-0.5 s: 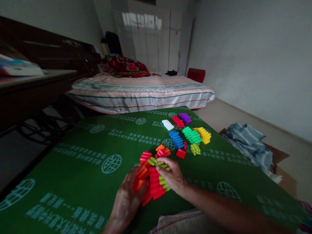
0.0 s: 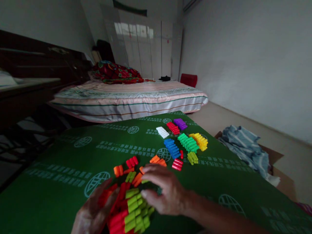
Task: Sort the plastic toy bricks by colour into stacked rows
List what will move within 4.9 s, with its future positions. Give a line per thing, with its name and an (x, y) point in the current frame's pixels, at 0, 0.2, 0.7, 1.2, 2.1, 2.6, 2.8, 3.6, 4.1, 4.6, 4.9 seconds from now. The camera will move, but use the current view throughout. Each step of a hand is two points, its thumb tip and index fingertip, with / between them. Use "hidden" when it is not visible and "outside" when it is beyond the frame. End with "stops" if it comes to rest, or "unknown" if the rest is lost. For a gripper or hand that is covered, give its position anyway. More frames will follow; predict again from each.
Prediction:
pile of multicoloured toy bricks: (128, 201) (127, 197) (134, 182) (151, 178) (143, 177) (146, 175) (144, 186) (138, 209) (139, 202) (139, 203) (137, 195)
white brick stack: (162, 132) (162, 132) (162, 132) (162, 132) (162, 132) (153, 146) (144, 155) hidden hidden hidden hidden
red brick stack: (173, 128) (173, 128) (173, 128) (173, 128) (173, 128) (163, 145) (155, 157) hidden hidden hidden hidden
purple brick stack: (180, 124) (180, 124) (180, 124) (180, 124) (181, 125) (166, 138) (159, 149) hidden hidden hidden hidden
right hand: (147, 190)/(142, 178) (198, 129)/(198, 128) (190, 131)/(186, 134) (158, 150)/(155, 151) (178, 115)/(178, 118) (159, 127)/(159, 127) (152, 132)/(154, 133) (106, 186)/(105, 180) (168, 210)/(153, 169) (145, 191)/(139, 175) (125, 188)/(123, 180)

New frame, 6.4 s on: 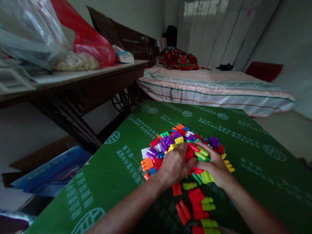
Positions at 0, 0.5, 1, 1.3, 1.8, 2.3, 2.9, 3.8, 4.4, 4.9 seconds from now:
pile of multicoloured toy bricks: (184, 158) (179, 156) (181, 162) (181, 163) (185, 162) (185, 166) (190, 180) (176, 180) (177, 185) (176, 191)
left hand: (194, 160)/(189, 147) (173, 143)/(168, 134) (178, 155)/(171, 140) (194, 165)/(194, 157) (173, 151)/(171, 143) (148, 166)/(143, 149) (164, 177)/(158, 159) (159, 179)/(151, 158) (163, 187)/(157, 164) (152, 218)/(148, 188)
right hand: (194, 163)/(194, 142) (177, 143)/(177, 134) (166, 141)/(167, 133) (164, 139)/(165, 136) (175, 138)/(177, 137) (205, 143)/(205, 139) (185, 145)/(182, 141) (191, 182)/(188, 160) (184, 167)/(181, 150) (210, 225)/(206, 201)

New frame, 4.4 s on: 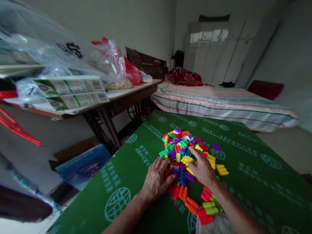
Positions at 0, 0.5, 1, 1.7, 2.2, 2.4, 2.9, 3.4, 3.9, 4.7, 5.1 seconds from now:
left hand: (173, 176)/(168, 159) (164, 200)/(161, 176) (163, 203)/(162, 179) (163, 199)/(162, 178) (162, 198)/(163, 179) (161, 198)/(163, 181) (162, 198)/(163, 182) (160, 195)/(162, 185) (160, 194)/(162, 189) (160, 192)/(161, 186) (160, 194)/(162, 185)
right hand: (190, 162)/(188, 149) (211, 214)/(208, 194) unknown

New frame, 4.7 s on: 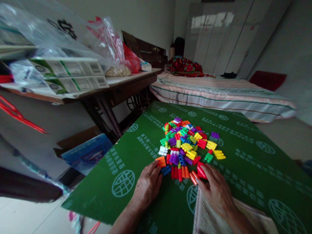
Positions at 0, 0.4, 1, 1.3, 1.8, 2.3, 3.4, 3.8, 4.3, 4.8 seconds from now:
green toy brick: hidden hidden hidden (165, 140) (165, 140) (164, 140) (164, 140) (160, 134) (155, 138) (155, 139)
left hand: (160, 174)/(161, 169) (161, 176)/(162, 168) (163, 179)/(165, 169) (163, 179)/(165, 169) (165, 173)/(166, 165) (168, 144)/(166, 141) (167, 132)/(163, 133) (159, 133)/(156, 136) (154, 136)/(151, 139) (154, 137)/(151, 140)

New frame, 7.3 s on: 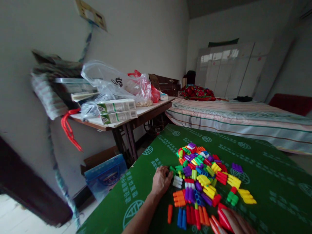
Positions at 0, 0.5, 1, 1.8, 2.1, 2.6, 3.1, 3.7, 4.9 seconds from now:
green toy brick: (173, 170) (173, 169) (173, 170) (174, 174) (180, 169) (179, 172) (179, 179) (170, 186) (170, 186)
yellow toy brick: (244, 192) (244, 192) (244, 192) (244, 192) (244, 192) (244, 192) (244, 192) (244, 192) (248, 179)
left hand: (173, 172)/(170, 175) (173, 172)/(170, 175) (173, 172)/(170, 174) (178, 179)/(173, 177) (184, 172)/(182, 168) (183, 174)/(181, 168) (185, 181)/(181, 178) (174, 162)/(170, 157) (175, 158)/(169, 154)

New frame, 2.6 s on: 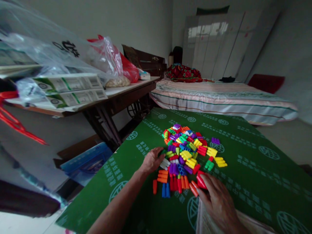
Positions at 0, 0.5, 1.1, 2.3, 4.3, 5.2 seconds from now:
green toy brick: (163, 153) (163, 159) (154, 167) (154, 167) hidden hidden
yellow toy brick: (219, 159) (219, 159) (219, 159) (222, 150) (233, 138) (235, 129)
left hand: (166, 155)/(164, 150) (168, 161)/(165, 159) (158, 145)/(155, 140) (159, 141)/(153, 138) unknown
right hand: (199, 188)/(199, 176) (200, 189)/(200, 176) (200, 186)/(200, 174) (220, 149)/(220, 148) (233, 140)/(234, 139) (233, 130)/(237, 130)

